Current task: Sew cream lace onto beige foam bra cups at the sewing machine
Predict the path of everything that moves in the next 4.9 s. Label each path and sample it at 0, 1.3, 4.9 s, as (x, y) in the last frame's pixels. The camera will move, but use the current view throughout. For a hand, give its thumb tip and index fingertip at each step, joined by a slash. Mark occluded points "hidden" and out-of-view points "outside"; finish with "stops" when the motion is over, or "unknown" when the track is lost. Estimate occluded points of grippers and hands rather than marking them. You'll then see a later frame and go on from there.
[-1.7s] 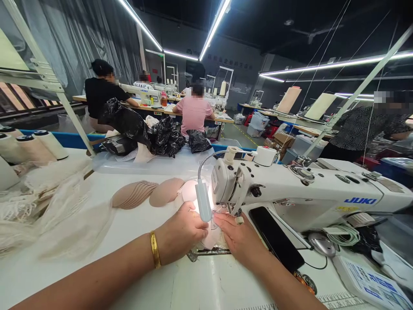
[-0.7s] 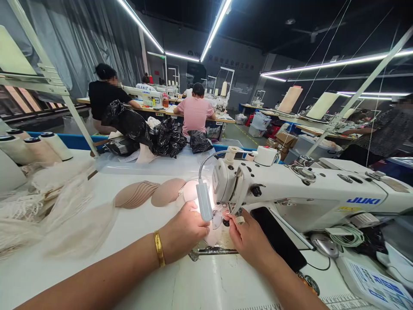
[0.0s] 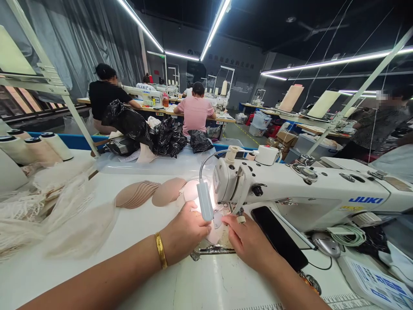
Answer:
beige foam bra cup with lace: (203, 209) (195, 195) hidden

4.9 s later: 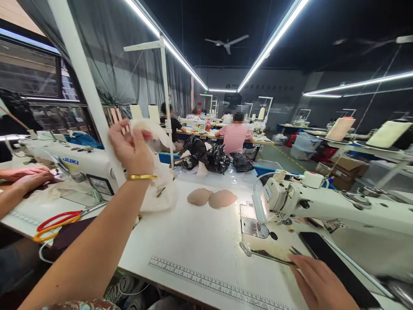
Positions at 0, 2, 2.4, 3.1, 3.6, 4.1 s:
cream lace piece: (152, 168) (244, 265) (243, 265) (238, 257) (241, 264) (250, 289)
beige foam bra cup: hidden hidden hidden (204, 196) (235, 238) (242, 284)
left hand: (140, 128)/(134, 121) (249, 242)/(236, 241) (245, 236)/(231, 245) (199, 195)/(201, 198) (229, 223)/(229, 227) (252, 288)/(277, 250)

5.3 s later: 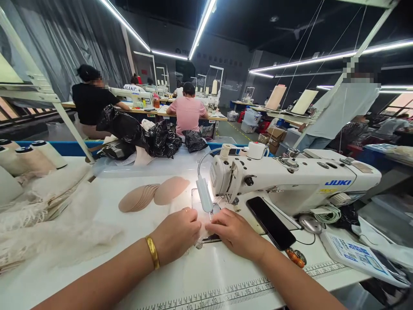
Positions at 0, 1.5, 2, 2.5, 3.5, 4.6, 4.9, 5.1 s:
cream lace piece: (194, 217) (205, 222) (206, 224) (198, 224) (181, 288) (213, 247) stops
beige foam bra cup: (202, 224) (208, 224) (208, 224) (200, 224) (190, 289) (208, 228) stops
right hand: (219, 226)/(207, 232) (223, 223)/(212, 222) (221, 222)/(212, 220) (216, 224)/(210, 223) (204, 307)/(206, 259) unknown

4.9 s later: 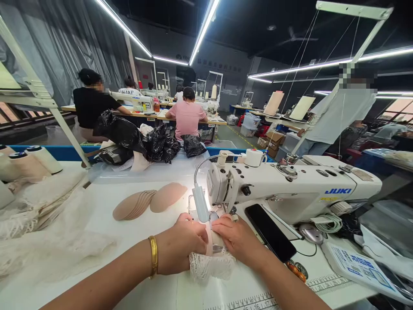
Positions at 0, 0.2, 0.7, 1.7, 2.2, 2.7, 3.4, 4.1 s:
cream lace piece: (210, 257) (210, 257) (210, 257) (206, 248) (210, 238) (212, 237) (213, 233) (208, 234)
beige foam bra cup: (206, 237) (207, 237) (207, 237) (207, 233) (208, 225) (208, 224) (211, 229) (204, 224)
right hand: (223, 229)/(210, 233) (223, 229)/(211, 233) (223, 230)/(211, 235) (224, 241)/(218, 254) (230, 229)/(220, 230) (230, 225)/(219, 225) (232, 235)/(219, 237) (226, 230)/(210, 223)

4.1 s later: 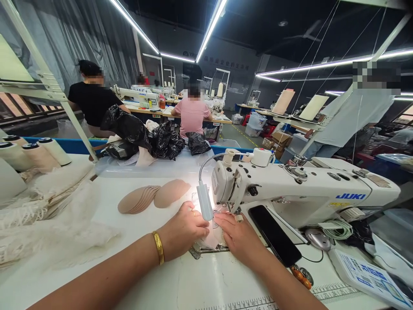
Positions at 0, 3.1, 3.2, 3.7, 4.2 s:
cream lace piece: (212, 232) (182, 209) stops
beige foam bra cup: (208, 222) (196, 203) stops
cream lace piece: hidden (12, 249) (12, 249) hidden outside
left hand: (190, 231)/(199, 237) (107, 270)/(127, 248) (74, 263)/(95, 247) outside outside/(170, 305)

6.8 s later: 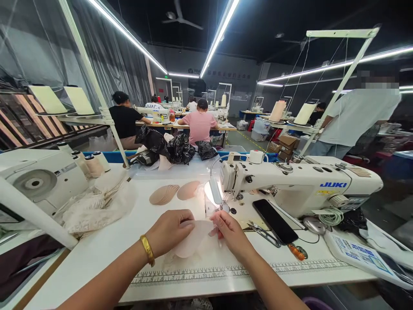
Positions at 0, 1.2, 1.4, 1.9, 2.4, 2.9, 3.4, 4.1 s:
cream lace piece: (197, 251) (205, 209) (200, 210) (202, 210) (203, 209) (213, 214) (212, 212) (208, 206)
beige foam bra cup: (192, 237) (212, 218) (214, 218) (216, 219) (217, 219) (218, 217) (218, 215) (210, 209)
left hand: (190, 225)/(190, 231) (206, 225)/(206, 230) (205, 222)/(206, 228) (203, 223)/(208, 227) (216, 220)/(211, 224) (216, 213)/(216, 212) (214, 211)/(215, 216) (203, 209)/(210, 212)
right hand: (213, 215)/(211, 223) (223, 219)/(219, 225) (228, 218)/(218, 219) (229, 219)/(219, 219) (230, 219)/(219, 219) (230, 217)/(221, 215) (230, 219)/(220, 217) (224, 218)/(219, 212)

